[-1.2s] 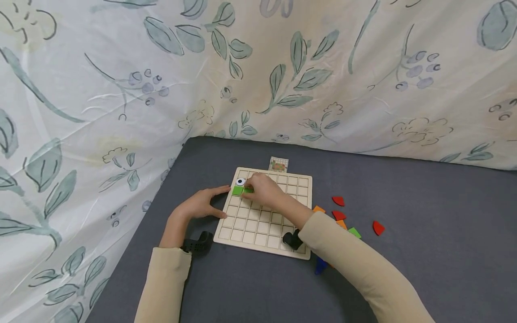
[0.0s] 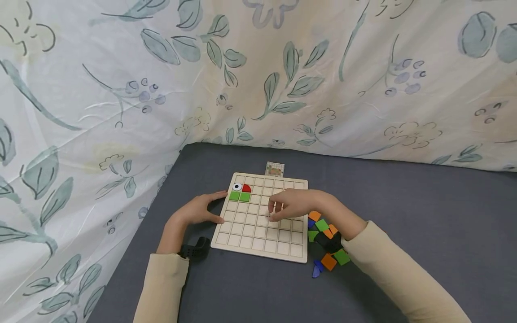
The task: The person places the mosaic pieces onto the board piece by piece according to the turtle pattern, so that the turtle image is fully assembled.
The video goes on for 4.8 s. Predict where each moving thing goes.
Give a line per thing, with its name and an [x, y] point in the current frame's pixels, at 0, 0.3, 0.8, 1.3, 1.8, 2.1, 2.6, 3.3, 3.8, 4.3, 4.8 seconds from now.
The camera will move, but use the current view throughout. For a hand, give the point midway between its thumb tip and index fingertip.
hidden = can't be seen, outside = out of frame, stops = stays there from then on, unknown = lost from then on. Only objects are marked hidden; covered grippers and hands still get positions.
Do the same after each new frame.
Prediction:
green square tile: [348, 237] [348, 237] [348, 237] [348, 237] [348, 237] [348, 237] [349, 238] [349, 239] [355, 238] [364, 235] [373, 235]
right hand: [272, 219] [285, 221] [312, 225] [338, 232] [348, 238] [347, 242] [349, 243] [350, 244] [353, 244] [361, 240] [372, 239]

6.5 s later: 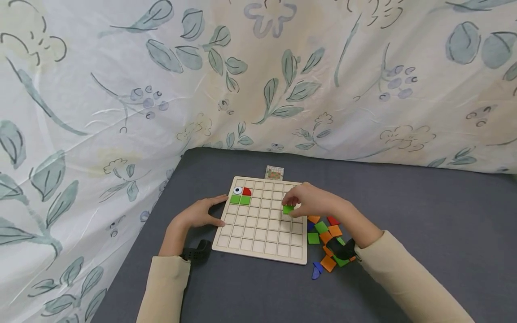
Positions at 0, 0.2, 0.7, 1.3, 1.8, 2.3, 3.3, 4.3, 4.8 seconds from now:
green square tile: [288, 210] [275, 207] [249, 206] [241, 208] stops
right hand: [287, 212] [274, 210] [248, 207] [240, 209] [243, 212] [241, 212] [241, 212] [258, 221] [275, 222]

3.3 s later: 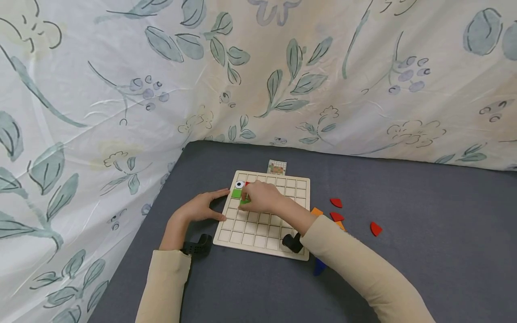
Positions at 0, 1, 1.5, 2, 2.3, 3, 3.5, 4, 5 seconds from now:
right hand: [242, 207] [260, 217] [278, 218] [313, 216] [335, 213] [363, 225] [374, 227] [381, 228] [383, 229]

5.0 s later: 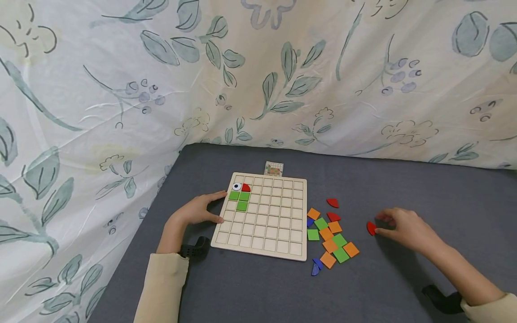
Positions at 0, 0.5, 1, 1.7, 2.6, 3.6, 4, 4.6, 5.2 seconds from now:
red quarter-circle tile: [371, 228] [370, 227] [371, 226] [370, 227] [375, 231] [357, 226] [322, 215] [265, 212] [243, 210]
right hand: [379, 228] [374, 230] [372, 231] [370, 232] [375, 237] [356, 230] [321, 219] [263, 217] [241, 214]

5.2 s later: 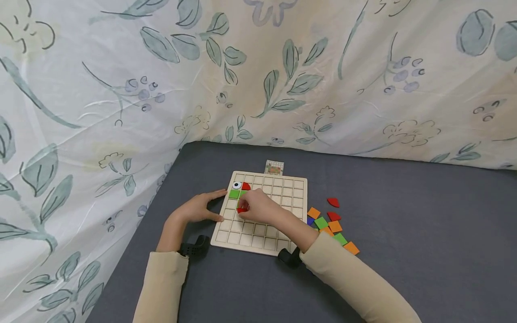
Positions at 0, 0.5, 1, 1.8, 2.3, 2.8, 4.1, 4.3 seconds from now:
right hand: [240, 213] [237, 211] [236, 215] [239, 217] [240, 217] [241, 217] [261, 221] [274, 219]

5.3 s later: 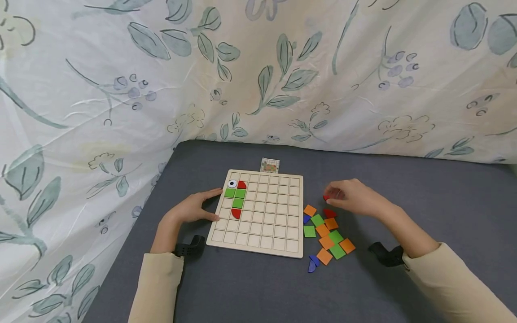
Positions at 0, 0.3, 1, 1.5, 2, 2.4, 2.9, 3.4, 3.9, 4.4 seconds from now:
red quarter-circle tile: [327, 198] [327, 198] [329, 199] [328, 199] [328, 198] [331, 200] [329, 197] [314, 193] [284, 189] [257, 191]
right hand: [329, 202] [332, 200] [329, 204] [328, 200] [329, 200] [333, 204] [330, 202] [314, 198] [284, 194] [256, 194]

